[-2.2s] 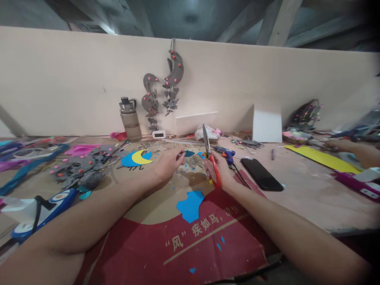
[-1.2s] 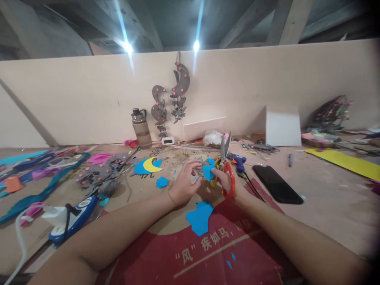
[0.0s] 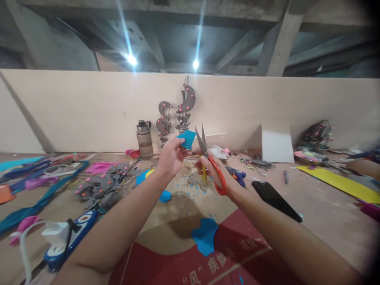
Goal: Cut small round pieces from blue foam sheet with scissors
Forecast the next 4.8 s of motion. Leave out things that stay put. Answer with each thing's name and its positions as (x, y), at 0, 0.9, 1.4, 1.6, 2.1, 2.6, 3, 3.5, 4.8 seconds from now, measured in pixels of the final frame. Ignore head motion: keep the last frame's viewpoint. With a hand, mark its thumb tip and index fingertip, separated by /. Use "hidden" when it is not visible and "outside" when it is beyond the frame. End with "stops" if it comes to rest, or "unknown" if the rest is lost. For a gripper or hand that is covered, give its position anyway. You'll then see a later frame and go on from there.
red and yellow handled scissors: (208, 161) (191, 154) stops
small blue foam piece: (187, 139) (177, 135) (176, 135) (176, 135) (176, 136) (176, 136) (177, 136) stops
left hand: (185, 140)/(183, 141) (177, 135)/(174, 137) (177, 135)/(173, 137) (177, 134)/(173, 137) (177, 135)/(174, 137) (178, 135)/(175, 136) (179, 135)/(176, 136) (182, 134)/(178, 136) (183, 135)/(180, 138)
right hand: (200, 157)/(198, 158) (184, 152)/(182, 157) (184, 152)/(182, 157) (184, 152)/(184, 159) (183, 152)/(182, 158) (183, 152)/(183, 158) (182, 152)/(183, 156) (184, 149)/(184, 156) (185, 150)/(184, 155)

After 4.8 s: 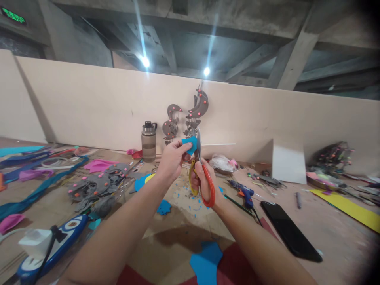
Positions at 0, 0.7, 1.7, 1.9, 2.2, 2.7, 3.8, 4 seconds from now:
small blue foam piece: (190, 145) (187, 144) (186, 143) (185, 142) (184, 141) (185, 142) (184, 138) (183, 139)

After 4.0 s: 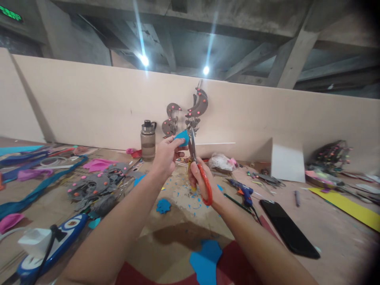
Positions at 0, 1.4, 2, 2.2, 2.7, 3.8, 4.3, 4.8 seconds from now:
left hand: (187, 141)/(183, 140) (189, 143)/(184, 143) (192, 146)/(187, 145) (192, 147)/(187, 146) (189, 142)/(185, 143) stops

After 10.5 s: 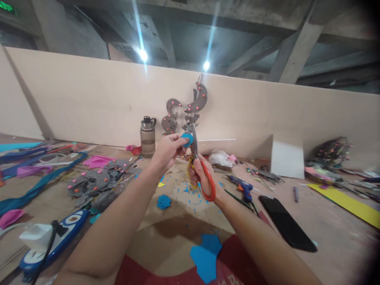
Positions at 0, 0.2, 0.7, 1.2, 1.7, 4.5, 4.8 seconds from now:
red and yellow handled scissors: (198, 161) (198, 161) (198, 161) (197, 162) (197, 161) (186, 202) (186, 202)
small blue foam piece: (187, 140) (187, 139) (186, 139) (186, 139) (186, 140) (161, 119) (170, 121)
left hand: (191, 139)/(186, 143) (190, 139)/(186, 143) (190, 139)/(186, 142) (191, 139)/(187, 143) (191, 139)/(187, 142) (164, 118)/(160, 126) (172, 120)/(167, 125)
right hand: (194, 158)/(189, 162) (193, 159)/(189, 162) (193, 160)/(189, 163) (193, 160)/(189, 163) (193, 160)/(188, 163) (163, 196)/(163, 197) (206, 223)/(205, 218)

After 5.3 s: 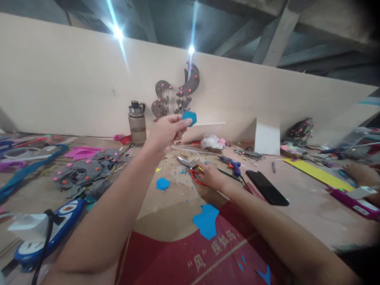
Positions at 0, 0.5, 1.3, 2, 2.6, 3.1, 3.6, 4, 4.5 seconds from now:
red and yellow handled scissors: (193, 169) (217, 152) (216, 154) (216, 156) (215, 157) (214, 157) (214, 158) (215, 157) (218, 156)
small blue foam piece: (189, 119) (191, 131) (198, 136) (199, 136) (198, 136) (198, 136) (198, 137) (199, 137) (195, 136)
left hand: (194, 121)/(184, 127) (198, 132)/(191, 132) (204, 137)/(196, 137) (205, 137)/(198, 138) (204, 137)/(197, 138) (205, 138)/(197, 138) (205, 138)/(197, 138) (206, 139)/(199, 138) (202, 135)/(196, 136)
right hand: (199, 175)/(197, 168) (206, 162)/(203, 150) unknown

